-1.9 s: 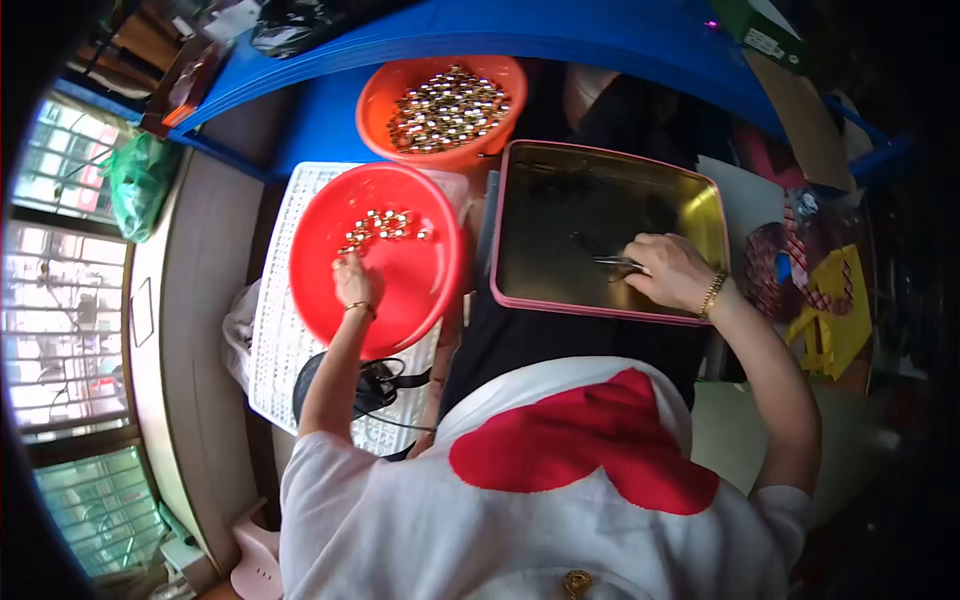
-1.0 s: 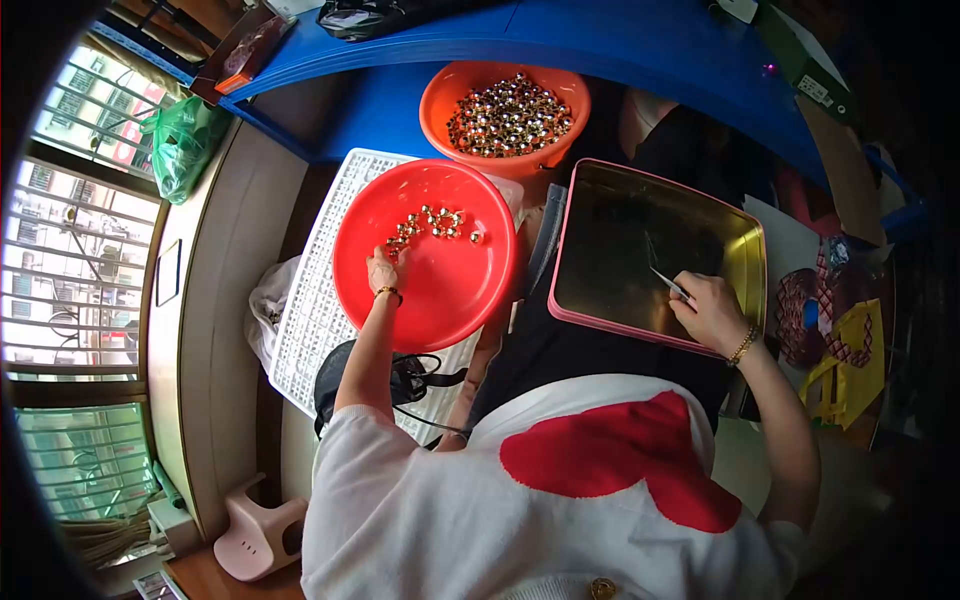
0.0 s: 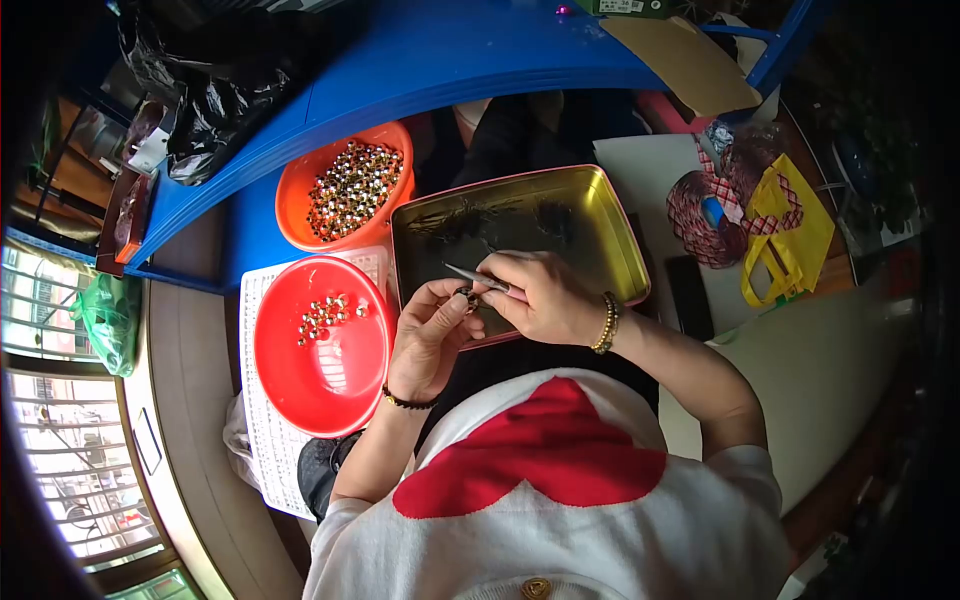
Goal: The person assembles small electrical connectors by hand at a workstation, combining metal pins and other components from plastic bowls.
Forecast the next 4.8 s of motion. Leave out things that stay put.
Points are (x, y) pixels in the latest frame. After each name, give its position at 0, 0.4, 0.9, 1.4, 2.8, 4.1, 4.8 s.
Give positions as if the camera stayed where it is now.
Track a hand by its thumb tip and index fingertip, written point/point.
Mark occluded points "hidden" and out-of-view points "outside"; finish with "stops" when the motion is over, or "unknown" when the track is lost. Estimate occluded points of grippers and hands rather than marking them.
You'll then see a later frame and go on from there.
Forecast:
small pink-handled pliers: (489, 282) (483, 284) (487, 287) (497, 300) (496, 303) (502, 289) (505, 294)
shiny gold bell-shaped part: (468, 298) (464, 300) (466, 305) (452, 301) (456, 300) (469, 293) (439, 290)
left hand: (456, 296)/(465, 286) (452, 300)/(454, 284) (477, 309)/(481, 297) (430, 282)/(439, 281) (456, 301)/(461, 291) (458, 284)/(469, 274) (451, 294)/(449, 281)
right hand: (485, 293)/(488, 280) (480, 303)/(486, 287) (492, 304)/(497, 291) (508, 304)/(508, 298) (514, 316)/(521, 311) (518, 299)/(530, 294) (512, 310)/(518, 302)

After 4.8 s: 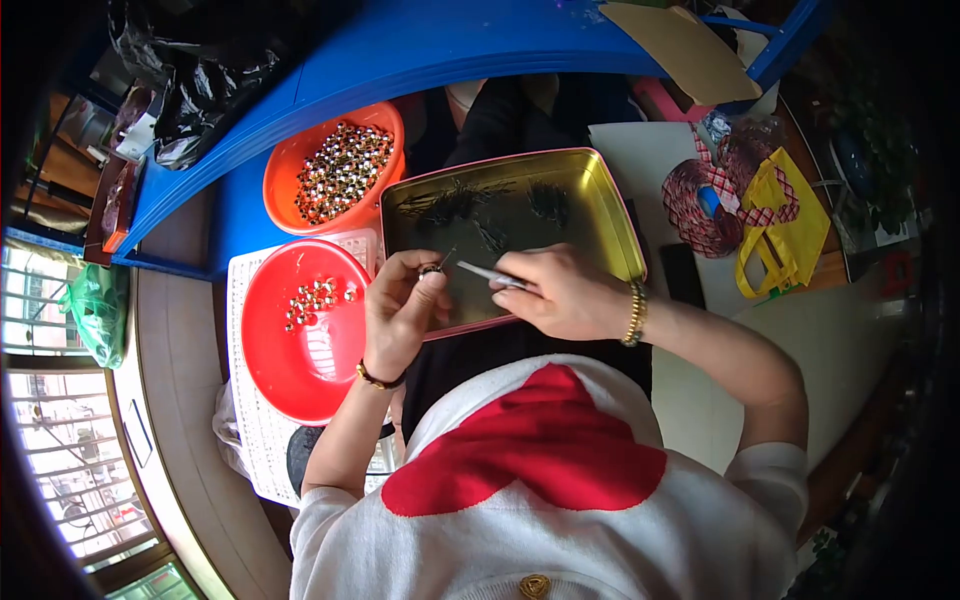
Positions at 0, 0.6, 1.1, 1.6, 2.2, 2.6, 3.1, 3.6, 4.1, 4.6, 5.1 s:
small pink-handled pliers: (499, 277) (484, 251) (500, 220) (539, 215) (493, 231) (539, 198) (560, 203) (435, 215) (515, 208) (454, 239) (492, 234)
shiny gold bell-shaped part: (430, 273) (455, 288) (452, 284) hidden hidden hidden hidden hidden hidden hidden hidden
shiny gold bell-shaped part: hidden hidden hidden hidden hidden hidden hidden hidden (352, 281) (371, 274) (463, 254)
bunch of short dark metal pins: (549, 202) (549, 202) (549, 202) (549, 202) (549, 202) (544, 214) (538, 225) (537, 243) (536, 259) (560, 229) (558, 227)
bunch of long dark metal pins: (451, 204) (451, 204) (451, 204) (451, 204) (451, 204) (451, 204) (451, 204) (453, 207) (520, 254) hidden hidden
left hand: (443, 277)/(441, 264) (460, 290)/(471, 282) (438, 259)/(465, 279) (293, 180)/(308, 184) (315, 320)/(305, 312) (326, 318)/(313, 325) (340, 345)/(326, 346) (307, 290)/(314, 289) (341, 269)/(351, 266) (358, 269)/(367, 256) (463, 233)/(475, 239)
right hand: (506, 294)/(512, 286) (481, 268)/(495, 272) (501, 250)/(487, 242) (553, 227)/(554, 224) (514, 239)/(512, 231) (550, 210)/(550, 202) (572, 217)/(571, 207) (461, 216)/(455, 214) (521, 222)/(517, 216) (478, 246)/(482, 244) (494, 240)/(497, 232)

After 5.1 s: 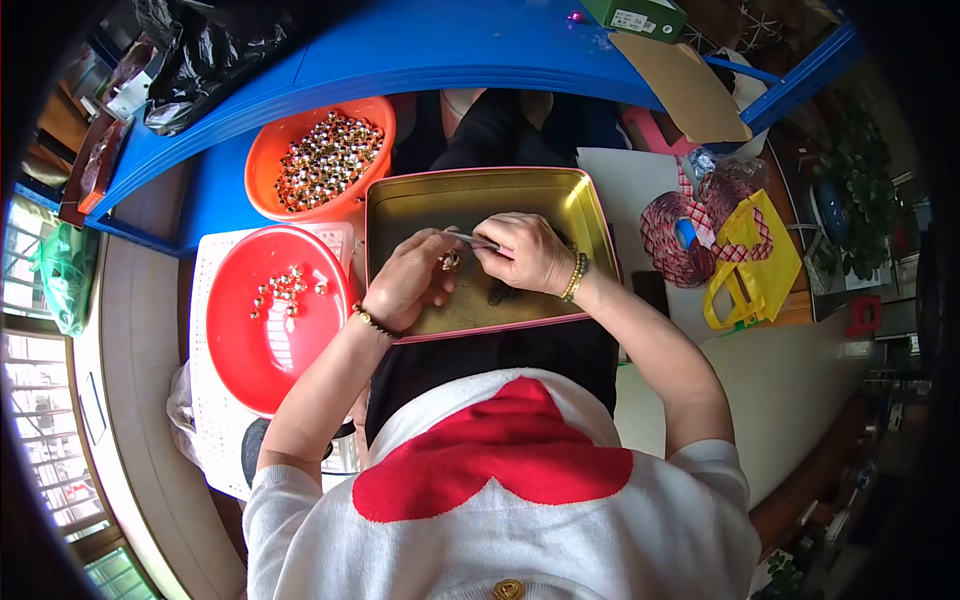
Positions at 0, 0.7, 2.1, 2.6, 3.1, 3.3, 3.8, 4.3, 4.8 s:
small pink-handled pliers: (480, 243) (453, 262) (463, 261) (462, 270) (486, 256) (481, 296) (455, 285) (457, 288) (464, 298)
shiny gold bell-shaped part: (449, 259) hidden (446, 267) (445, 279) (414, 271) (409, 281) (423, 288) (432, 292) (442, 303)
left hand: (451, 239)/(461, 246) (445, 262)/(444, 259) (434, 268)/(440, 263) (449, 282)/(451, 268) (413, 268)/(414, 261) (395, 257)/(400, 257) (407, 264)/(418, 266) (417, 273)/(426, 268) (430, 287)/(442, 283)
right hand: (480, 250)/(485, 242) (465, 266)/(468, 259) (463, 278)/(468, 261) (473, 280)/(484, 274) (489, 275)/(493, 262) (492, 307)/(488, 291) (469, 295)/(468, 278) (472, 299)/(471, 283) (480, 311)/(482, 294)

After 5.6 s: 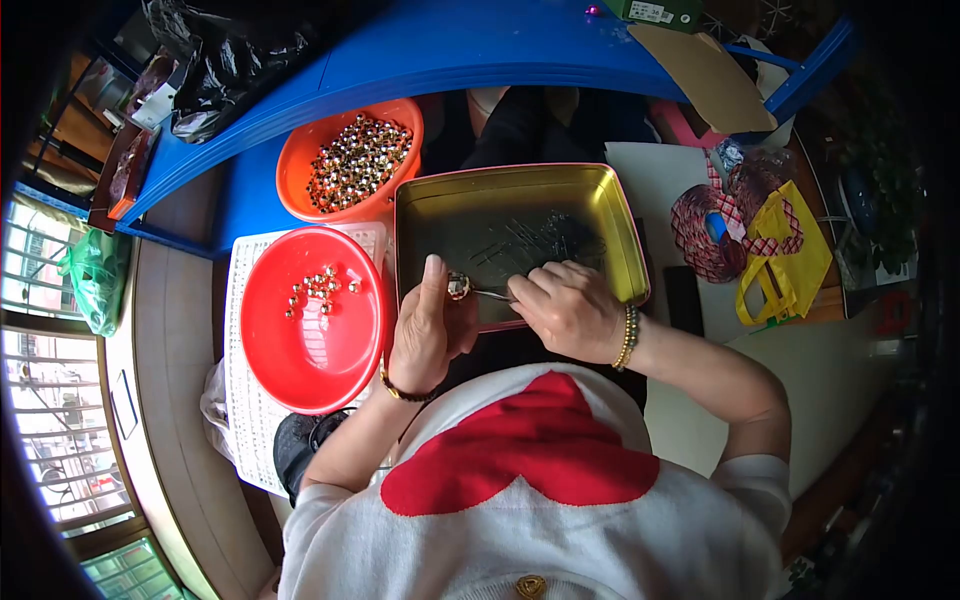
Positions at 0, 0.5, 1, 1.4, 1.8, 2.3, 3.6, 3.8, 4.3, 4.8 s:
small pink-handled pliers: (502, 297) (480, 295) (508, 324) (527, 321) (499, 286) (522, 230) (509, 225) (504, 232) (501, 240) (509, 241)
shiny gold bell-shaped part: (456, 285) (442, 272) (474, 339) (471, 346) (472, 324) (405, 254) hidden hidden hidden hidden
shiny gold bell-shaped part: hidden hidden hidden hidden hidden hidden (347, 263) (442, 259) (465, 269) (468, 270)
left hand: (430, 261)/(468, 284) (457, 288)/(448, 252) (474, 315)/(491, 344) (458, 311)/(497, 352) (486, 336)/(487, 315) (417, 248)/(423, 249) (354, 268)/(354, 246) (457, 275)/(447, 242) (478, 285)/(470, 249) (478, 281)/(470, 246)
right hand: (519, 306)/(527, 297) (492, 315)/(502, 308) (542, 326)/(544, 316) (546, 329)/(548, 312) (493, 308)/(499, 303) (518, 249)/(523, 237) (503, 213)/(504, 225) (499, 216)/(495, 235) (493, 230)/(487, 250) (497, 232)/(490, 260)

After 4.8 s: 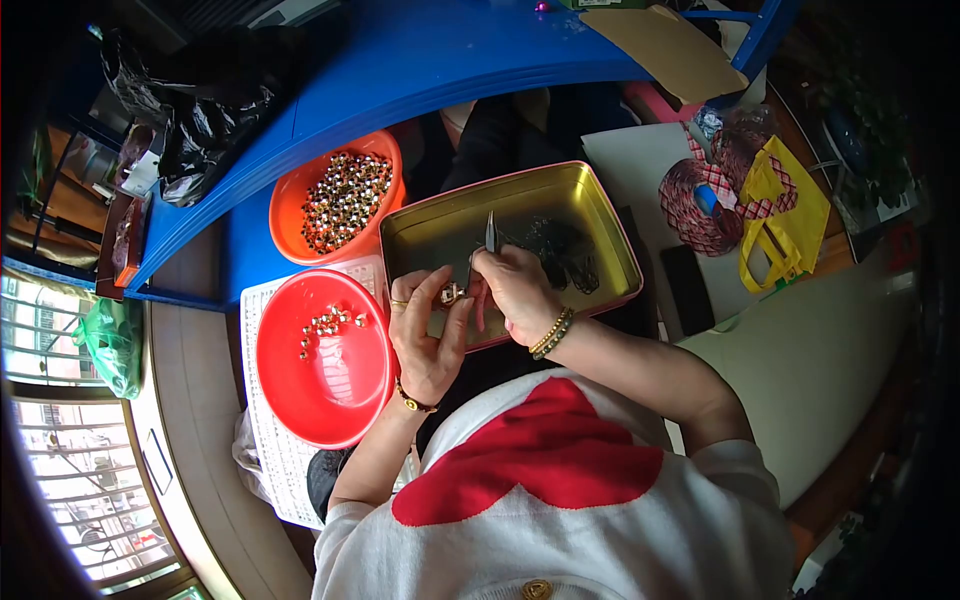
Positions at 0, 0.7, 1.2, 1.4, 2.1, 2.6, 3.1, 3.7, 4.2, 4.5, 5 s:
small pink-handled pliers: (489, 258) (493, 286) (480, 294) (485, 282) (480, 297) (483, 277) (485, 296) (461, 303) (477, 313) (479, 299) (488, 333)
shiny gold bell-shaped part: (451, 294) (452, 311) (456, 316) (456, 317) (459, 312) (433, 301) (425, 308) (436, 313) (452, 323) (451, 307) (446, 321)
left hand: (464, 302)/(449, 271) (445, 312)/(459, 290) (452, 317)/(463, 295) (452, 317)/(463, 298) (455, 315)/(459, 294) (438, 302)/(439, 292) (401, 291)/(412, 292) (414, 292)/(426, 294) (439, 313)/(446, 302) (466, 318)/(444, 286) (430, 287)/(461, 336)
right hand: (476, 252)/(474, 279) (473, 326)/(476, 283) (479, 313)/(477, 300) (483, 305)/(480, 298) (479, 308)/(482, 297) (491, 299)/(489, 289) (502, 306)/(485, 274) (475, 316)/(478, 303) (492, 323)/(489, 305) (490, 314)/(500, 303) (509, 332)/(519, 320)

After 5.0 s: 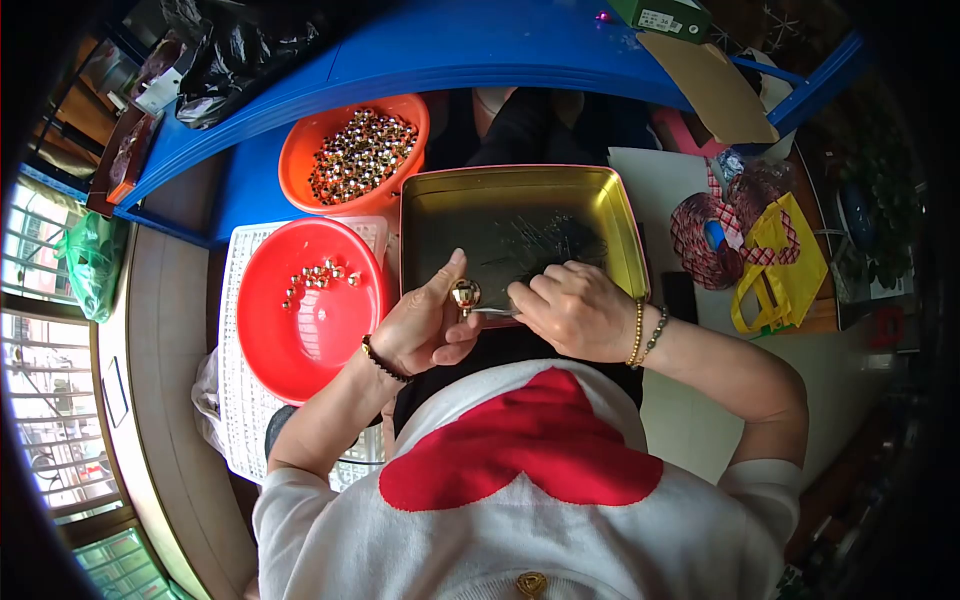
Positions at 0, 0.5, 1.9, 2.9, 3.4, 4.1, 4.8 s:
small pink-handled pliers: (504, 312) (487, 303) (484, 272) (466, 252) (576, 187) (558, 220) (517, 253)
shiny gold bell-shaped part: (465, 291) (447, 277) (480, 321) hidden hidden hidden hidden
shiny gold bell-shaped part: hidden hidden hidden hidden hidden (459, 256) (505, 270)
left hand: (456, 254)/(477, 310) (466, 290)/(455, 254) (473, 289)/(491, 320) (328, 182)/(335, 186) (357, 279)/(350, 272) (445, 234)/(477, 226) (492, 256)/(509, 263)
right hand: (524, 315)/(537, 305) (494, 320)/(517, 334) (487, 291)/(498, 288) (485, 256)/(486, 255) (556, 197)/(556, 203) (543, 241)/(550, 241) (507, 283)/(519, 254)

